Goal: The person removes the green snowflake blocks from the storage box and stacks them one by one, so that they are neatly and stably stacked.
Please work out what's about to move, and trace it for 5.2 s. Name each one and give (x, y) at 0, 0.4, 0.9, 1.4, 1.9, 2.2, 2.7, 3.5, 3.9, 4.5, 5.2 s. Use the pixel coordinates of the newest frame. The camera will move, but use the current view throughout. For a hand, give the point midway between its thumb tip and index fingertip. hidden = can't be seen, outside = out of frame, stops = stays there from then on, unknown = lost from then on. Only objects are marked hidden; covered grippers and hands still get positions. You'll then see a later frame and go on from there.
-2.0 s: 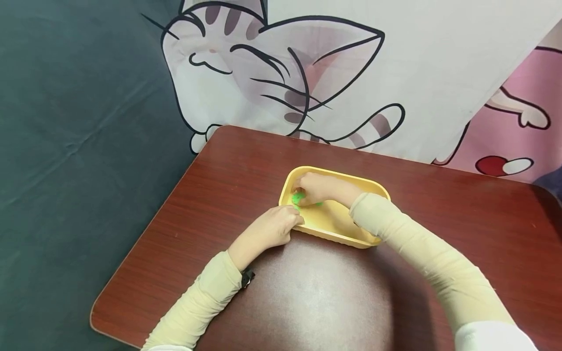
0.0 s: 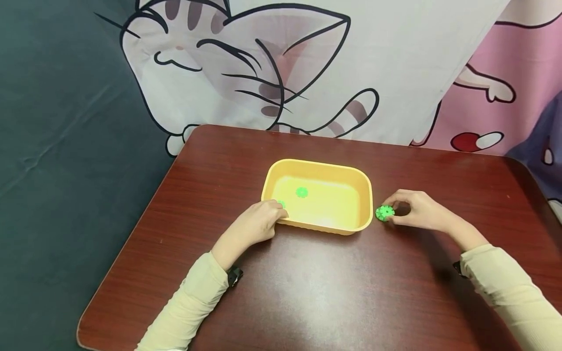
right hand: (387, 214) (385, 214) (384, 214) (384, 204) (369, 174) (340, 170) (306, 175) (296, 193) (298, 195) stops

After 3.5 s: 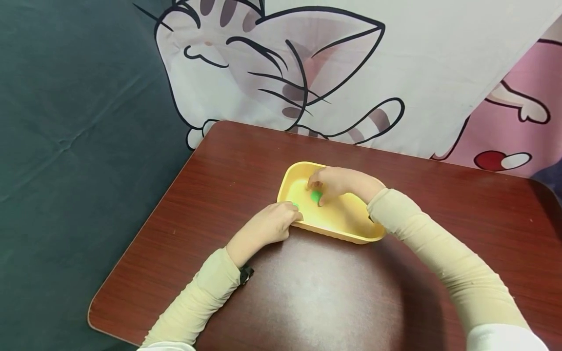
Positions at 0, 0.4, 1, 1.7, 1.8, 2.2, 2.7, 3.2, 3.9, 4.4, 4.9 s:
green snowflake block: (316, 196) (315, 196) (315, 196) (315, 197) (313, 195) (317, 183) (347, 182) (397, 196) (404, 223) stops
right hand: (314, 196) (315, 198) (316, 199) (314, 201) (313, 200) (315, 187) (346, 186) (396, 199) (404, 226) stops

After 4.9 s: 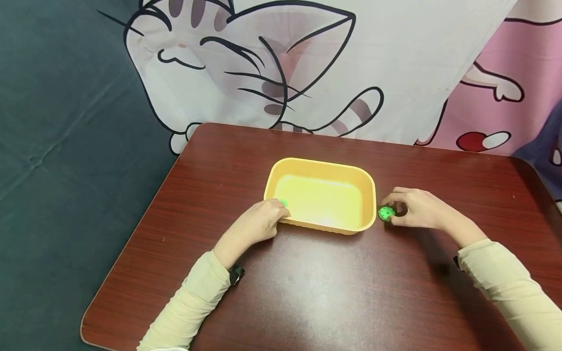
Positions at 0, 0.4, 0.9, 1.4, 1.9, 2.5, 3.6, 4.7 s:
green snowflake block: (284, 203) (284, 203) (284, 203) (284, 203) (284, 203) (284, 203) (285, 203) (305, 182)
right hand: (387, 214) (381, 204) (364, 180) (318, 171) (292, 185) (280, 205) (283, 208) (303, 186)

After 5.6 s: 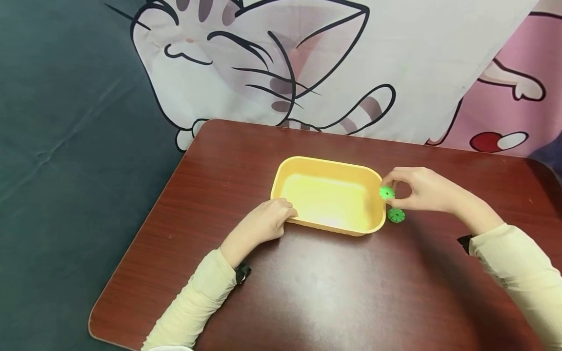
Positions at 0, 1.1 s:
green snowflake block: (387, 193) (399, 213)
right hand: (386, 197) (399, 216)

